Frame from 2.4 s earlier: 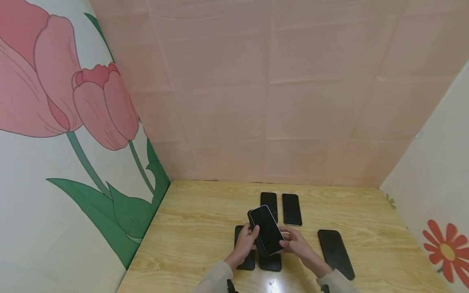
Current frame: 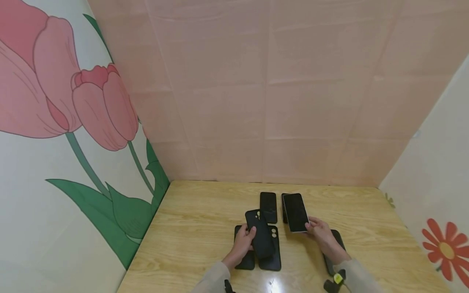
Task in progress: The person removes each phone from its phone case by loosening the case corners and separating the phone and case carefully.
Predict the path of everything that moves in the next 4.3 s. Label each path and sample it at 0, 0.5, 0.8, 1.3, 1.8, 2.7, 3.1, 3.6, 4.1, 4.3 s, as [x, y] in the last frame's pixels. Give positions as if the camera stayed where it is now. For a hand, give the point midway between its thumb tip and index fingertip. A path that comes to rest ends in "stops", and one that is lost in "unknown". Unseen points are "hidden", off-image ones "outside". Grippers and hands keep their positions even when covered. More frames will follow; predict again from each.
black smartphone with silver edge: [296, 212] [305, 209] [310, 209] [313, 210] stops
right hand: [313, 223] [324, 217] [329, 217] [334, 216] [335, 215] [335, 213] [335, 214] [336, 214] [328, 216] [322, 218]

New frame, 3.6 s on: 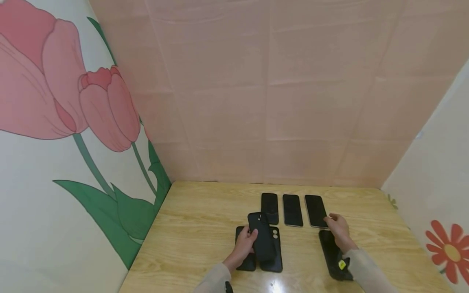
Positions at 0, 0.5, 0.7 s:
right hand: [337, 216] [330, 217] [323, 220]

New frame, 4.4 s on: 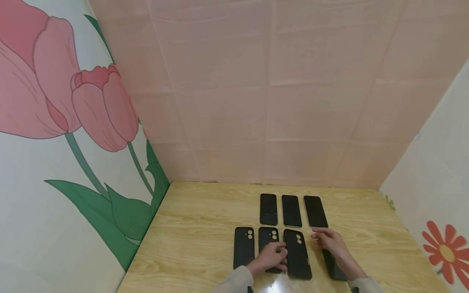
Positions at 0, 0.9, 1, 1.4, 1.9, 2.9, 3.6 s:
right hand: [324, 232] [331, 234] [334, 234] [339, 235] [346, 237] [344, 250] [344, 249]

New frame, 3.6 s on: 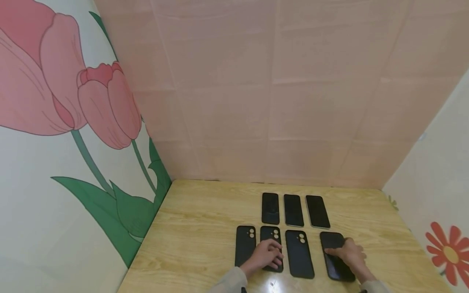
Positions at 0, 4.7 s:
black smartphone with blue edge: [338, 256] [285, 242]
black phone case: [338, 257] [285, 244]
left hand: [289, 250] [290, 241]
right hand: [346, 249] [301, 222]

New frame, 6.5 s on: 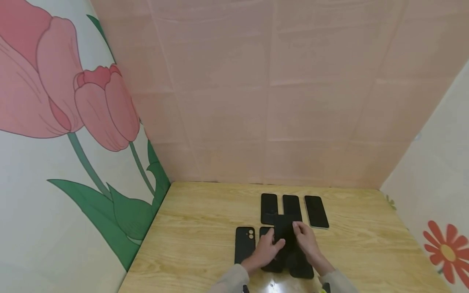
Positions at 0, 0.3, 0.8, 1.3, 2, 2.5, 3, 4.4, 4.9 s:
black smartphone with blue edge: [285, 239] [281, 238] [278, 238] [277, 240] [276, 239] [273, 228] stops
black phone case: [285, 241] [281, 239] [278, 240] [277, 242] [276, 240] [273, 230] stops
left hand: [293, 238] [288, 234] [284, 233] [285, 233] [282, 232] [279, 225] [284, 227] [281, 228] [279, 227]
right hand: [302, 225] [300, 220] [297, 226] [297, 228] [295, 223] [289, 232] [296, 233] [298, 235] [294, 232]

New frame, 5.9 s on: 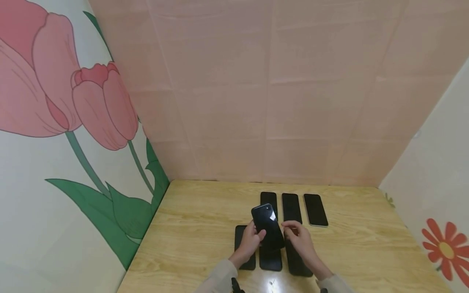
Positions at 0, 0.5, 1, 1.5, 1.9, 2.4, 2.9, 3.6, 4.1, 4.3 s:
right hand: [292, 227] [290, 229] [287, 228] [286, 230] [286, 231] [285, 232] [284, 227] [285, 234] stops

